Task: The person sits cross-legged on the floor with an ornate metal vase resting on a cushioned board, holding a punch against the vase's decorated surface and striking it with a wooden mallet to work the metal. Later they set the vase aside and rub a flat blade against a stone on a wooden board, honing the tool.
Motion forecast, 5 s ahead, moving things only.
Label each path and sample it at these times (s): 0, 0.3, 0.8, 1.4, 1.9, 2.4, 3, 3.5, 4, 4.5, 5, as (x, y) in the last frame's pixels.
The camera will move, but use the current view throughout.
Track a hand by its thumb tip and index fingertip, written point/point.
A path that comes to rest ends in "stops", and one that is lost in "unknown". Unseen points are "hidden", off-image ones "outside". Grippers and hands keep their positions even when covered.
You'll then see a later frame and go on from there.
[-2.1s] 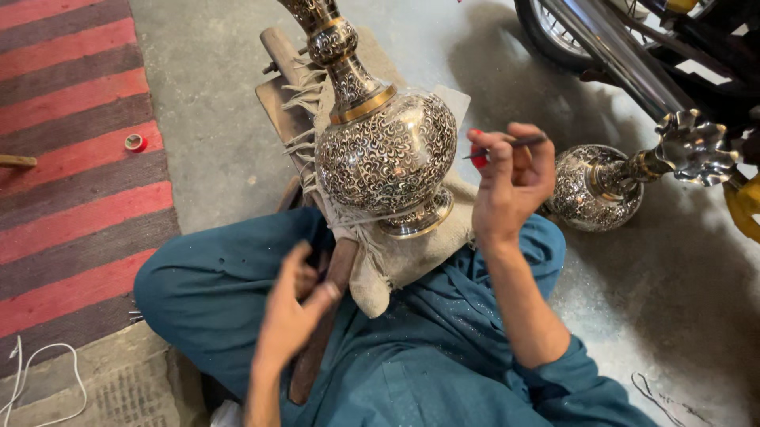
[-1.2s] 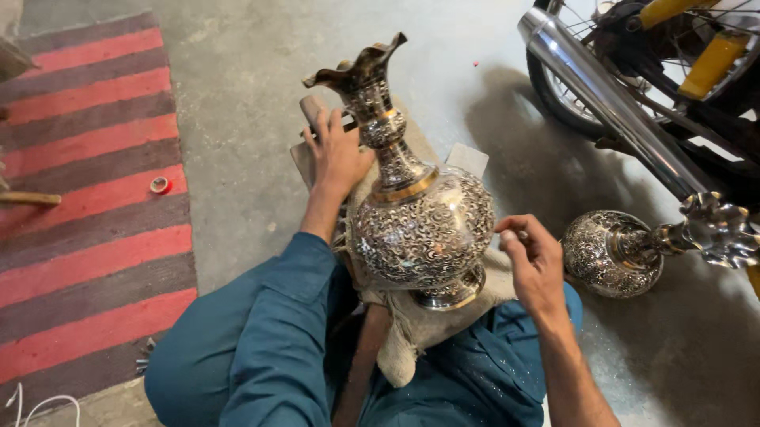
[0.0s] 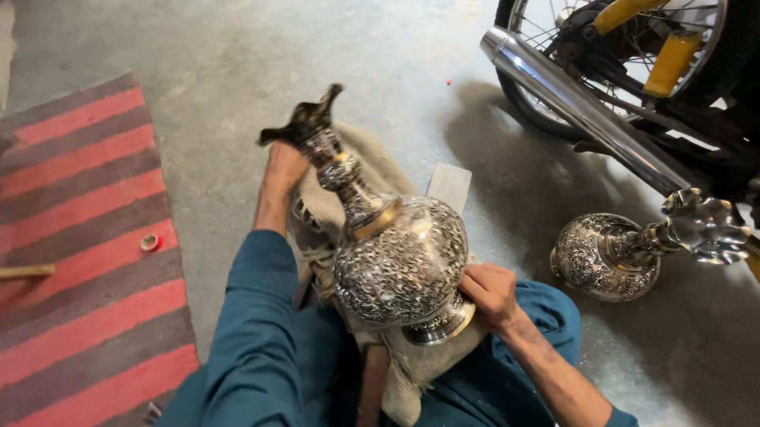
ornate engraved metal vase: (389, 240) (369, 214) (371, 210) (382, 209) (370, 205) (385, 238) (418, 270) (403, 264) (397, 259) (399, 264) (405, 271)
dark wooden mallet stick: (373, 385) (373, 385) (373, 385) (373, 385) (373, 385) (373, 385) (373, 385) (373, 385) (373, 385) (373, 385) (346, 414)
small steel punch: hidden hidden hidden hidden hidden hidden hidden (511, 230) (508, 234) (503, 240) (495, 249)
beige burlap cushion cloth: (427, 353) (429, 338) (430, 336) (458, 315) (460, 324) (474, 282) (350, 212) (436, 374) stops
left hand: (323, 131)/(319, 114) (322, 120)/(315, 108) (301, 122)/(287, 117) (429, 319)/(437, 298) (448, 291)/(453, 271) (480, 315)/(474, 286) (475, 355)/(473, 340) (478, 343)/(475, 324) (312, 254)/(319, 234) (327, 261)/(337, 244) outside/(335, 416)
right hand: (459, 292)/(456, 275) (450, 268)/(453, 255) (433, 271)/(448, 264) (454, 222)/(448, 224) (418, 226)/(402, 230) (419, 245)/(405, 246) (409, 252)/(399, 247) (496, 226)/(500, 222) (421, 177)/(398, 200) (432, 179)/(414, 200) (496, 256)/(482, 239)

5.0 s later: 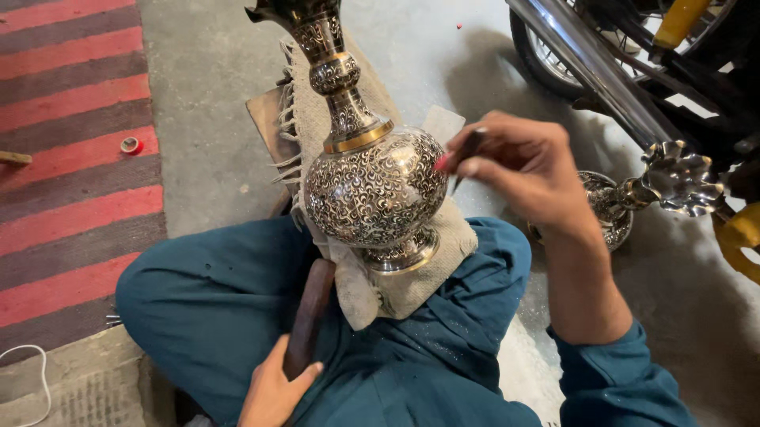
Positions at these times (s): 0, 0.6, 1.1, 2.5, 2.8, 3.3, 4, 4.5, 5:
dark wooden mallet stick: (306, 323) (232, 304) (255, 264) (341, 215) (347, 216) (343, 218) (334, 217) (335, 220) (324, 215)
small steel punch: (464, 154) (397, 194) (415, 201) hidden hidden hidden hidden hidden hidden
left hand: (316, 352)/(297, 329) (312, 290)/(286, 278) (293, 299)/(264, 272) (254, 209)/(318, 151) (241, 203)/(319, 144) (246, 202)/(319, 141) (239, 201)/(292, 151) (252, 190)/(311, 143) (255, 207)/(296, 147)
right hand: (465, 162)/(454, 143) (393, 214)/(382, 199) (402, 207)/(403, 187) (389, 210)/(395, 194) (389, 208)/(395, 195) (388, 211)/(390, 195) (389, 212)/(392, 202) stops

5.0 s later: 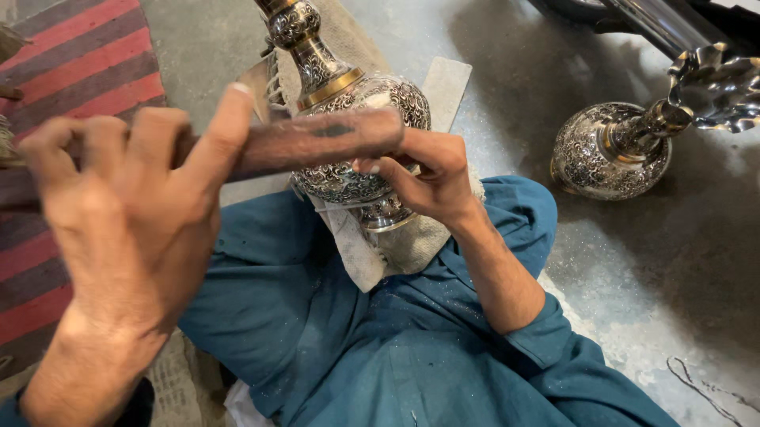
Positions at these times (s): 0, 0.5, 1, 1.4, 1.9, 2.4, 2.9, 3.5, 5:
dark wooden mallet stick: (261, 151) (269, 150) (235, 164) (256, 162) (280, 134) (274, 132) (252, 111) (237, 148) (261, 85)
small steel punch: hidden hidden (385, 134) (386, 142) (383, 142) (381, 143) (379, 146) (376, 127) (386, 117)
left hand: (212, 157)/(229, 84) (210, 160)/(244, 88) (249, 227)/(205, 148) (239, 220)/(207, 133) (237, 203)/(213, 79) (209, 172)/(228, 81) (172, 137)/(226, 74) (236, 223)/(196, 134) (174, 96)/(223, 25)
right hand: (371, 160)/(363, 150) (374, 162)/(365, 156) (376, 150)/(369, 127) (372, 154)/(369, 134) (376, 158)/(380, 144) (367, 155)/(367, 142) (370, 156)/(366, 136) (368, 145)/(362, 124) (371, 133)/(374, 110)

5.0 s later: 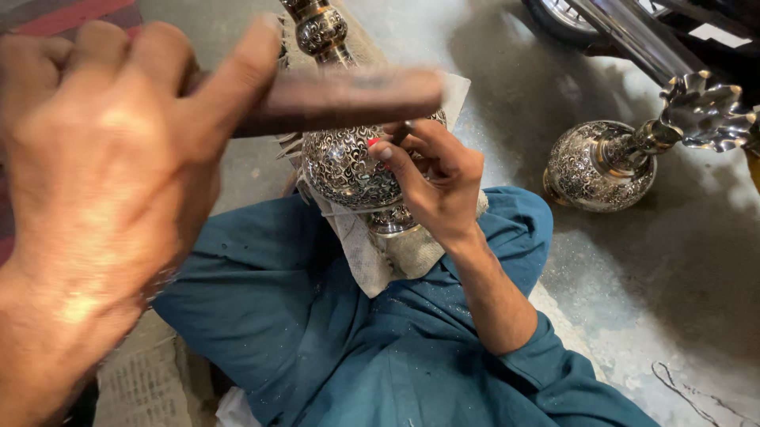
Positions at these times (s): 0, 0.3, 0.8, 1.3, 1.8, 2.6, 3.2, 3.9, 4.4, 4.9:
dark wooden mallet stick: (285, 103) (295, 81) (276, 69) (246, 131) (234, 134) (208, 132) (219, 158) (207, 156) (208, 142) (203, 145)
small steel punch: (399, 134) (394, 136) (387, 137) (376, 144) (370, 145) (360, 148) (356, 154) (350, 153) (346, 146) (378, 123)
left hand: (195, 111)/(253, 44) (210, 143)/(243, 51) (207, 144)/(226, 50) (186, 146)/(215, 64) (167, 145)/(195, 76) (171, 168)/(160, 73) (174, 175)/(177, 94) (176, 179)/(166, 91) (163, 182)/(153, 80) (171, 207)/(143, 124)
right hand: (383, 150)/(387, 127) (379, 149)/(383, 123) (374, 150)/(377, 122) (366, 154)/(363, 130) (360, 156)/(355, 137) (357, 163)/(345, 137) (355, 165)/(346, 146) (348, 164)/(339, 150) (343, 162)/(336, 149) (374, 135)/(366, 115)

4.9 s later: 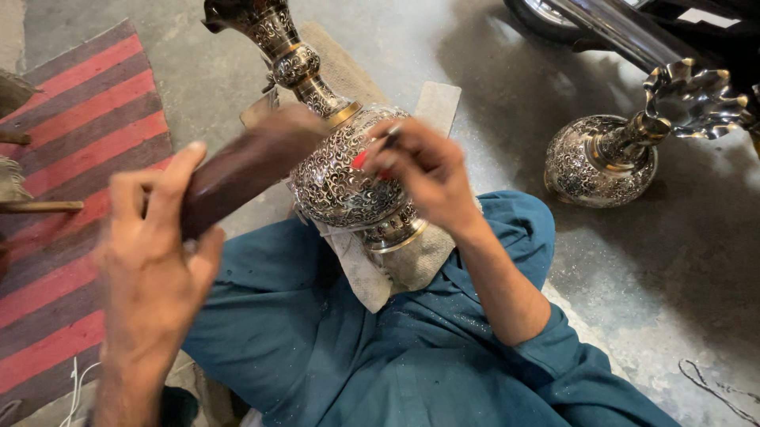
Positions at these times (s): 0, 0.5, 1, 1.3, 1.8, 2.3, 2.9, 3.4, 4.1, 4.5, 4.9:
dark wooden mallet stick: (240, 176) (257, 282) (237, 234) (243, 185) (276, 169) (265, 146) (258, 162) (236, 154) (236, 167) (234, 171) (233, 162)
small steel punch: (387, 141) (400, 145) (377, 160) (374, 161) (375, 162) (372, 161) (372, 160) (368, 164) (361, 165) (359, 167) (355, 167)
left hand: (215, 231)/(194, 163) (325, 268)/(293, 253) (264, 271)/(222, 225) (223, 257)/(197, 160) (223, 213)/(239, 116) (217, 215)/(226, 120) (214, 197)/(215, 119) (207, 194)/(204, 119) (189, 191)/(192, 131) (182, 196)/(195, 125) (205, 201)/(207, 137)
right hand: (385, 152)/(375, 135) (392, 161)/(388, 132) (370, 173)/(364, 152) (370, 178)/(363, 156) (364, 178)/(366, 160) (362, 176)/(364, 155) (369, 177)/(362, 157) (366, 178)/(356, 159) (362, 179)/(350, 162) (355, 182)/(344, 161) (357, 184)/(348, 166)

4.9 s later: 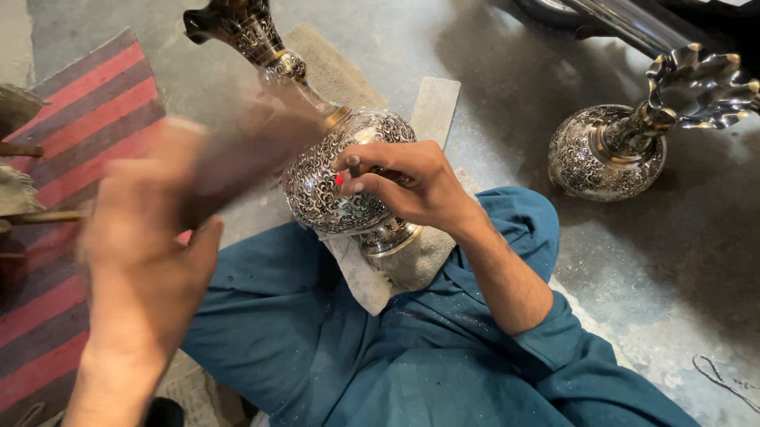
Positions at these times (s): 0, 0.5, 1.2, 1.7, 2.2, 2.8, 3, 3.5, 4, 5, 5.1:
dark wooden mallet stick: (232, 166) (221, 224) (245, 236) (270, 214) (239, 209) (231, 212) (247, 202) (190, 213) (249, 204) (282, 291) (285, 293)
small steel punch: (354, 167) (359, 158) (351, 179) (354, 182) (347, 182) (346, 180) (346, 180) (347, 176) (347, 176) (439, 148) (426, 165)
left hand: (206, 204)/(204, 142) (244, 269)/(206, 237) (255, 276)/(204, 227) (243, 254)/(222, 186) (237, 261)/(219, 192) (232, 240)/(179, 180) (225, 244)/(217, 177) (238, 248)/(181, 209) (226, 241)/(224, 169) (347, 276)/(311, 261) (350, 276)/(316, 261)
right hand: (357, 184)/(347, 167) (363, 176)/(346, 154) (359, 196)/(340, 176) (359, 200)/(339, 184) (359, 203)/(338, 185) (360, 200)/(337, 179) (361, 198)/(336, 179) (360, 195)/(336, 168) (360, 193)/(335, 166) (423, 167)/(425, 139) (413, 181)/(414, 152)

